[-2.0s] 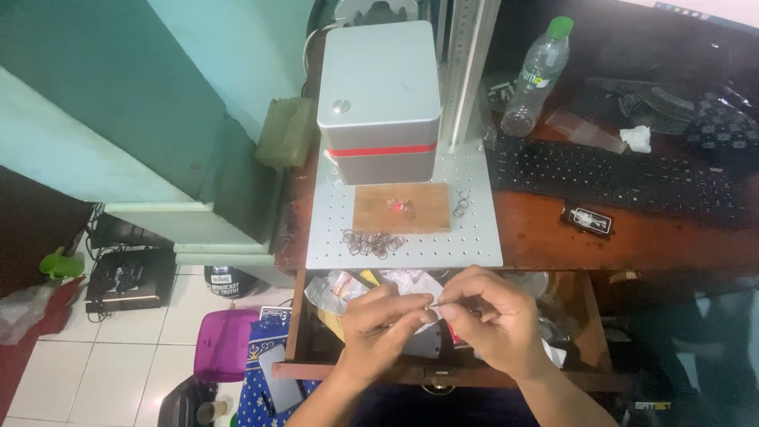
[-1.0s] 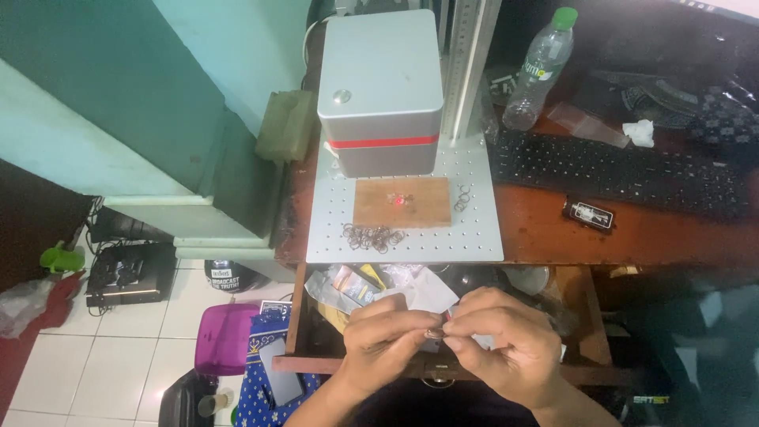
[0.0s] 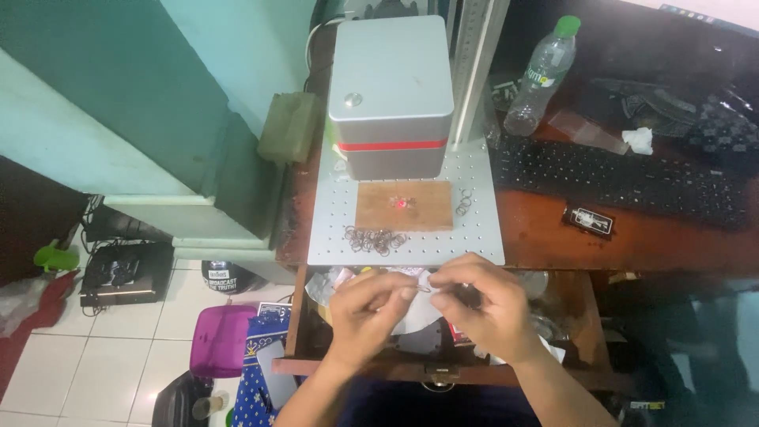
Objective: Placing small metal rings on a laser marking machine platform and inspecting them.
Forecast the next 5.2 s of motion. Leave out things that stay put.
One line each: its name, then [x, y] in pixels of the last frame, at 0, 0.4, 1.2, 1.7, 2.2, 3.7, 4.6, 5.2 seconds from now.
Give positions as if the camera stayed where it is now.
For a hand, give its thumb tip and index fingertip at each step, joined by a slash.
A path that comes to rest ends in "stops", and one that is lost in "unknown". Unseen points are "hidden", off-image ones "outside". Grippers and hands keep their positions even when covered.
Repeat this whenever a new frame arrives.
small metal ring: [426, 281] [418, 273] [405, 205] [400, 204] [401, 205] [400, 206] [401, 206] [427, 296]
left hand: [411, 290]/[416, 288] [410, 273]/[416, 273] [382, 195]/[381, 192] [392, 205]/[399, 198] [393, 205]/[400, 199] [393, 207]/[398, 200] [394, 206]/[398, 202] [417, 302]/[421, 296]
right hand: [434, 297]/[433, 283] [421, 279]/[421, 273] [412, 205]/[412, 200] [406, 203]/[406, 199] [404, 203]/[405, 197] [406, 205]/[407, 201] [406, 205]/[407, 199] [433, 301]/[432, 294]

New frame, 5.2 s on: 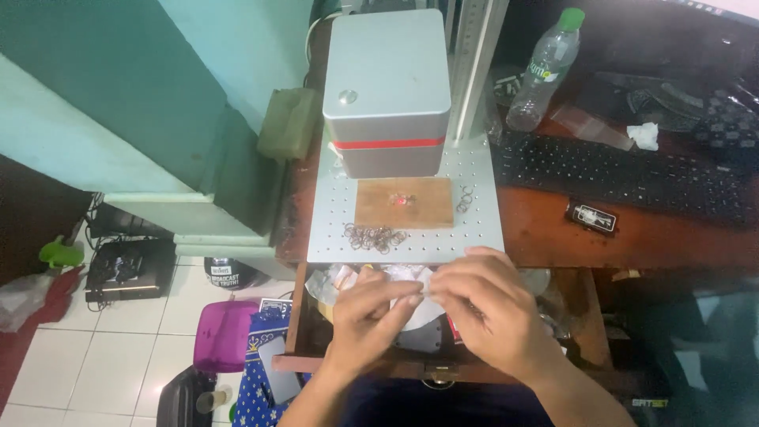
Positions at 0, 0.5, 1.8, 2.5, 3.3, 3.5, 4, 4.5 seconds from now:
small metal ring: [426, 292] [434, 346] [467, 201] hidden hidden hidden hidden hidden
small metal ring: hidden hidden hidden [403, 279] [410, 280] [416, 272] [428, 263] [435, 257]
left hand: [416, 298]/[420, 292] [426, 340]/[430, 340] [362, 260]/[392, 263] [374, 246]/[407, 228] [375, 250]/[414, 226] [390, 255]/[417, 233] [426, 268]/[428, 255] [428, 275]/[435, 271]
right hand: [431, 297]/[430, 290] [444, 345]/[443, 333] [476, 207]/[473, 207] [437, 254]/[436, 247] [416, 291]/[414, 279] [426, 273]/[425, 276] [429, 274]/[428, 266] [432, 272]/[438, 263]

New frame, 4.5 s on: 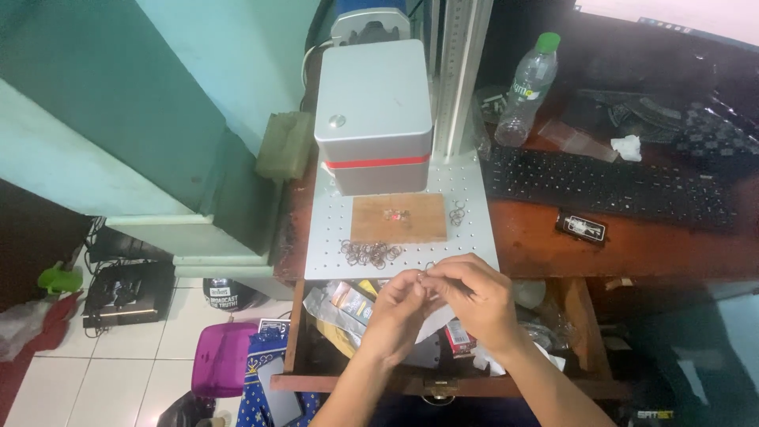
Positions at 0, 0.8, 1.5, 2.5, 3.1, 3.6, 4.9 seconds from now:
small metal ring: [427, 269] [430, 275] [433, 280] [428, 310] [428, 317] [433, 328] [431, 344]
small metal ring: hidden hidden hidden hidden [395, 295] hidden [382, 325]
left hand: [420, 287]/[428, 284] [430, 303]/[423, 293] [418, 297]/[430, 300] [408, 314]/[410, 304] [419, 324]/[403, 297] [421, 331]/[406, 305] [415, 347]/[389, 332]
right hand: [424, 284]/[429, 275] [428, 292]/[434, 283] [430, 293]/[437, 286] [440, 316]/[437, 314] [435, 325]/[435, 318] [441, 333]/[441, 320] [442, 348]/[440, 342]

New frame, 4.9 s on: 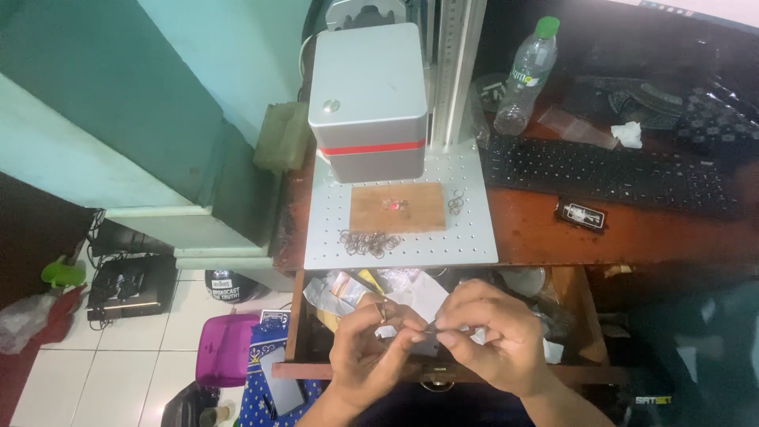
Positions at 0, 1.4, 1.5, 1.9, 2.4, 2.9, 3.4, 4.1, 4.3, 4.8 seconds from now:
small metal ring: [431, 331] [426, 296] [420, 283] [408, 254] [399, 207] hidden hidden [549, 272] [558, 278] [499, 258]
small metal ring: [382, 312] [379, 271] [377, 259] hidden hidden hidden hidden hidden hidden hidden
left hand: [415, 334]/[388, 319] [418, 303]/[382, 271] [411, 287]/[383, 261] [405, 256]/[371, 229] [382, 215]/[364, 188] [353, 204]/[329, 184] [378, 210]/[354, 185] [539, 273]/[540, 235] [551, 277]/[552, 240] [411, 233]/[401, 202]
right hand: [442, 335]/[440, 328] [434, 297]/[430, 294] [425, 289]/[422, 284] [410, 254]/[411, 246] [406, 208]/[407, 204] [523, 147]/[529, 144] [453, 170]/[458, 166] [559, 275]/[559, 271] [567, 280]/[570, 275] [423, 229]/[426, 223]

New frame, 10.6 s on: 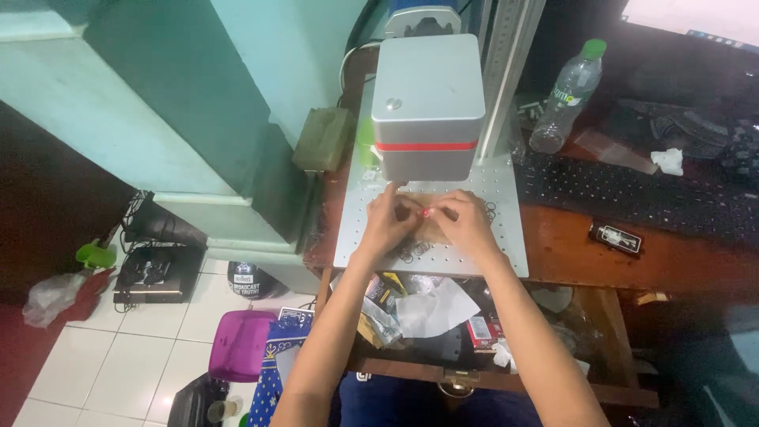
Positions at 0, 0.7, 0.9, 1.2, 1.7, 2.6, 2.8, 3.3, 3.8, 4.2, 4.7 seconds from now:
small metal ring: [427, 212] [436, 271] [440, 301] [442, 335] [436, 367] [494, 239] [501, 223] hidden hidden hidden hidden
small metal ring: hidden hidden hidden hidden hidden hidden hidden [423, 291] [436, 324] [436, 334] [437, 333]
small metal ring: hidden hidden hidden [381, 298] [372, 327] hidden hidden hidden [410, 303] [403, 308] [396, 306]
left hand: [420, 216]/[411, 182] [405, 262]/[384, 221] [430, 312]/[396, 271] [432, 334]/[394, 295] [427, 362]/[384, 338] [426, 345]/[394, 297] [401, 306]/[411, 300] [421, 298]/[426, 296] [433, 324]/[421, 311] [429, 331]/[412, 315] [426, 333]/[405, 312]
right hand: [433, 211]/[431, 207] [447, 256]/[441, 250] [449, 310]/[449, 298] [455, 337]/[453, 329] [457, 375]/[459, 356] [491, 313]/[487, 303] [504, 230]/[504, 222] [437, 305]/[429, 276] [439, 328]/[443, 318] [441, 336]/[442, 326] [450, 336]/[448, 327]

